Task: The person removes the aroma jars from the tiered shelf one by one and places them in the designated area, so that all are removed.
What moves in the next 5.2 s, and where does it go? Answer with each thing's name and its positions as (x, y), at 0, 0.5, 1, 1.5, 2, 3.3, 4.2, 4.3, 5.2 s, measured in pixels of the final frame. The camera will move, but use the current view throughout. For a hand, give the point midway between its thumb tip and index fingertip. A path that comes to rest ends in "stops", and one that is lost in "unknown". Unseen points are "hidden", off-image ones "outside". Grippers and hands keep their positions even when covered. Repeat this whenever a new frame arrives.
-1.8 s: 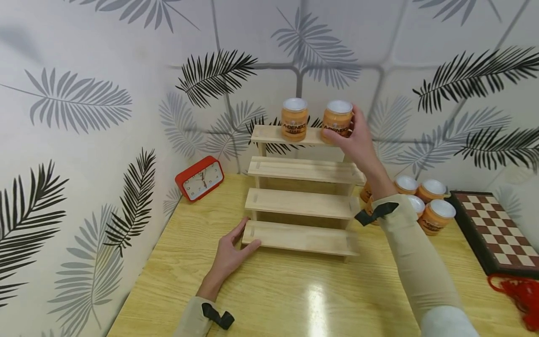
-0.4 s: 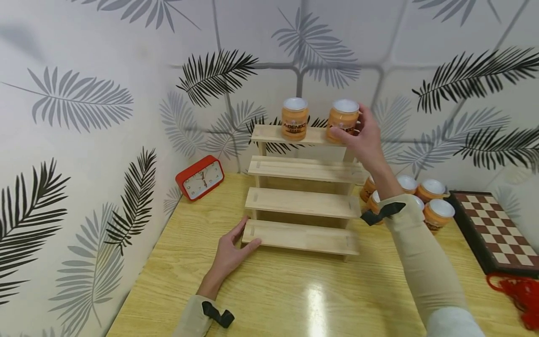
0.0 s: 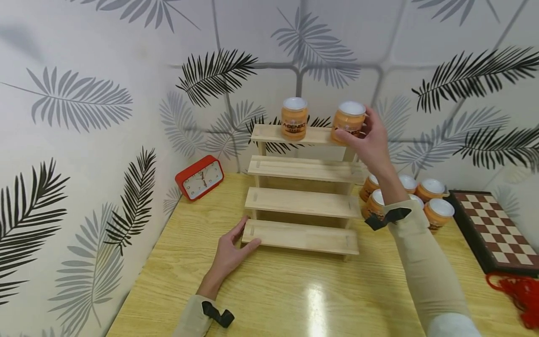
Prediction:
orange aroma jar with white lid: (349, 122) (355, 126) (365, 133) (376, 148) (386, 168) (394, 222) (396, 231) stops
right hand: (341, 122) (348, 126) (356, 133) (367, 145) (373, 164) (386, 214) (389, 224) stops

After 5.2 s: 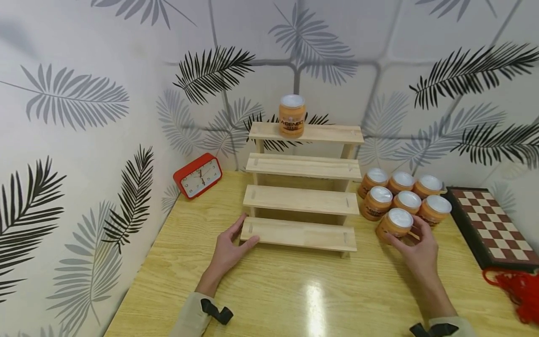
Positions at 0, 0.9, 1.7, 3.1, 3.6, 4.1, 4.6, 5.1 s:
right hand: (389, 220) (396, 210) (360, 183) (315, 125) (297, 115) (289, 115) stops

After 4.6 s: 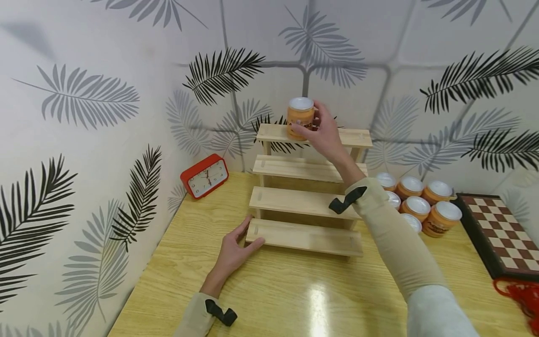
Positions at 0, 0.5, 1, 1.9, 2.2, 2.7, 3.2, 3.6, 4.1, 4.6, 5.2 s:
orange aroma jar with white lid: (301, 118) (302, 119) (307, 122) (323, 130) (331, 136) (345, 150) (361, 167) (378, 183) (412, 202) (437, 215) (453, 226)
right hand: (298, 117) (300, 118) (304, 121) (320, 130) (327, 135) (342, 147) (357, 163) (372, 178) (405, 196) (428, 207) (444, 218)

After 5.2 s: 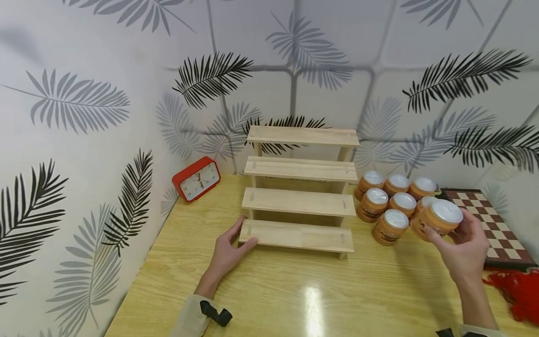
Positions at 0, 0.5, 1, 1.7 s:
orange aroma jar with white lid: (436, 220) (434, 231) (427, 235) (422, 233)
right hand: (428, 213) (424, 223) (420, 226) (413, 225)

